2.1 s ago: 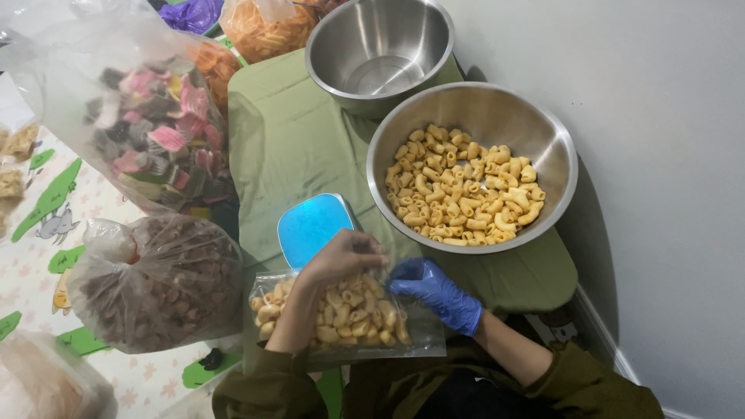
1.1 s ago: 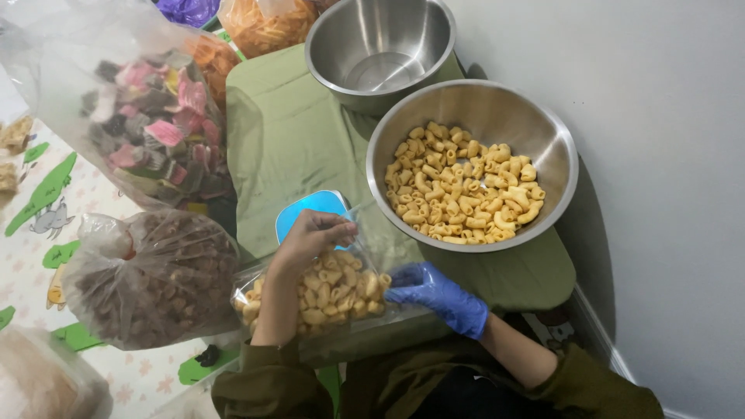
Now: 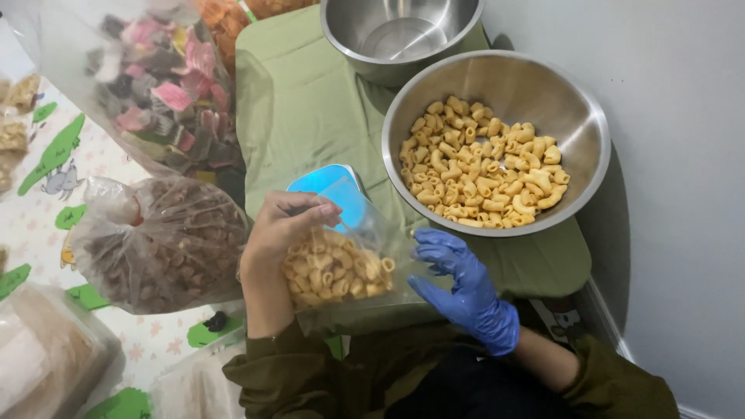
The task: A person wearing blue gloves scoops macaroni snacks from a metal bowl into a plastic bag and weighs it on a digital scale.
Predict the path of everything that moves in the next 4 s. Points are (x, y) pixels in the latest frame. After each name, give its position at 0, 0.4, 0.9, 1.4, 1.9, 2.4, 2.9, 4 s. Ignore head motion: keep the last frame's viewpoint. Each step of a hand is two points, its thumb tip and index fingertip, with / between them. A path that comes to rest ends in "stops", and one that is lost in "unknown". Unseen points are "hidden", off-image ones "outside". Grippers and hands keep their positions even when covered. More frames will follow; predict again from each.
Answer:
clear zip bag of macaroni snacks: (334, 262) (335, 263) (326, 258) (354, 242) (342, 256) (341, 265) (332, 269) (334, 269)
left hand: (332, 209)/(333, 215) (334, 208)/(335, 216) (270, 217)/(278, 208) (297, 225)/(299, 213) (293, 228)/(305, 228) (292, 221)/(308, 228) (294, 210)/(306, 225) (307, 214)/(317, 229)
right hand: (406, 281)/(420, 257) (412, 273)/(421, 251) (434, 286)/(448, 227) (386, 256)/(410, 180) (405, 229)/(413, 214) (408, 235)/(413, 226) (405, 235)/(403, 233) (402, 248)/(407, 229)

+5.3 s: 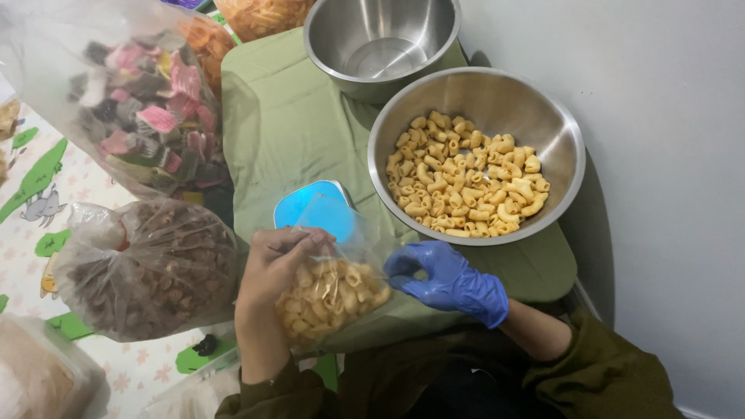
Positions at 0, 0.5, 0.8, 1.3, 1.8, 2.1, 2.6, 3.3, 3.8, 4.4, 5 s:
left hand: (322, 235)/(323, 253) (338, 239)/(342, 252) (337, 237)/(342, 252) (333, 236)/(338, 252) (331, 238)/(336, 252) (333, 238)/(337, 253) (350, 264)/(342, 258) (357, 263)/(349, 260) (361, 267)/(349, 268) (362, 262)/(355, 260) (362, 257)/(356, 259)
right hand: (392, 283)/(387, 274) (376, 284)/(375, 272) (382, 293)/(380, 276) (395, 297)/(392, 283) (393, 297)/(392, 286) (387, 290)/(384, 279) (383, 286)/(382, 275) (376, 286)/(376, 275) (374, 273)/(375, 263) (365, 262)/(368, 257) (366, 258)/(366, 255)

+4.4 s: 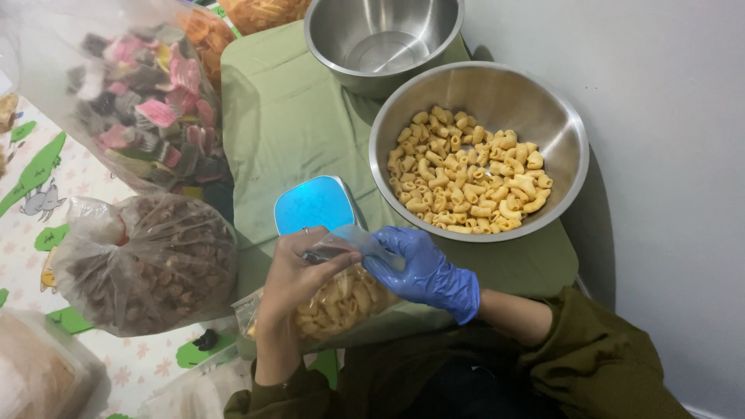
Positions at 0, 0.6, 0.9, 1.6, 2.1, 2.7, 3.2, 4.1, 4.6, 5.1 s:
left hand: (360, 259)/(353, 257) (360, 254)/(354, 256) (351, 248)/(347, 247) (342, 243)/(337, 242) (348, 243)/(343, 242) (347, 236)/(355, 233) (356, 252)/(357, 244) (358, 252)/(353, 256) (352, 249)/(351, 249) (349, 245)/(349, 245)
right hand: (364, 259)/(366, 254) (364, 255)/(364, 252) (367, 257)/(366, 249) (362, 254)/(363, 241) (361, 252)/(363, 246) (374, 253)/(371, 247) (375, 264)/(380, 260) stops

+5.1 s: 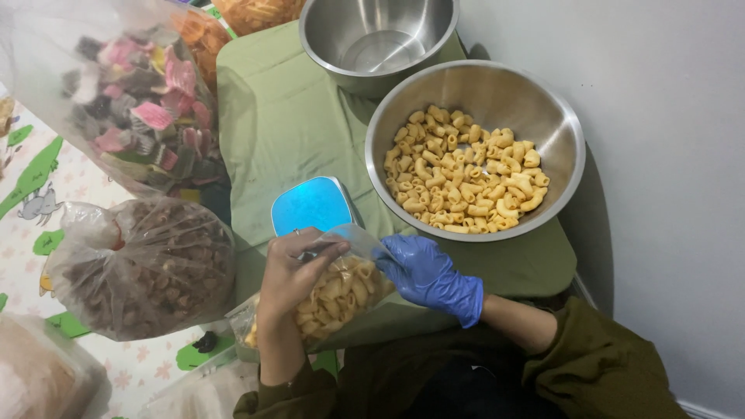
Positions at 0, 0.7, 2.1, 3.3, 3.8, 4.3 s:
left hand: (347, 246)/(347, 246) (343, 245)/(343, 245) (332, 246)/(333, 247) (314, 242)/(318, 243) (305, 243)/(308, 243) (303, 242)/(308, 243)

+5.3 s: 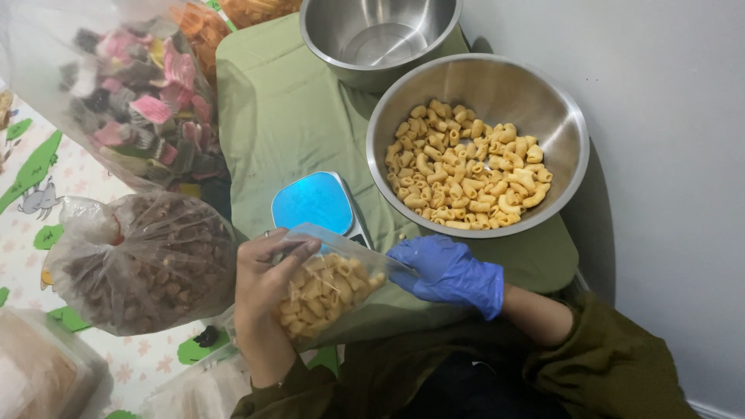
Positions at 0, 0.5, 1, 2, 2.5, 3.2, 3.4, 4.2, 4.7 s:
left hand: (313, 244)/(315, 245) (311, 241)/(315, 243) (311, 241)/(314, 242) (335, 243)/(336, 243) (351, 251)/(346, 246) (358, 256)/(354, 247) (359, 255)/(358, 247) (345, 243)/(346, 241) (316, 242)/(317, 242)
right hand: (391, 276)/(404, 270) (385, 268)/(387, 263) (385, 266)/(385, 263) (374, 262)/(373, 252) (370, 258)/(370, 252) (365, 256)/(362, 250) (365, 253)/(357, 249) (366, 254)/(363, 248) (383, 263)/(382, 252)

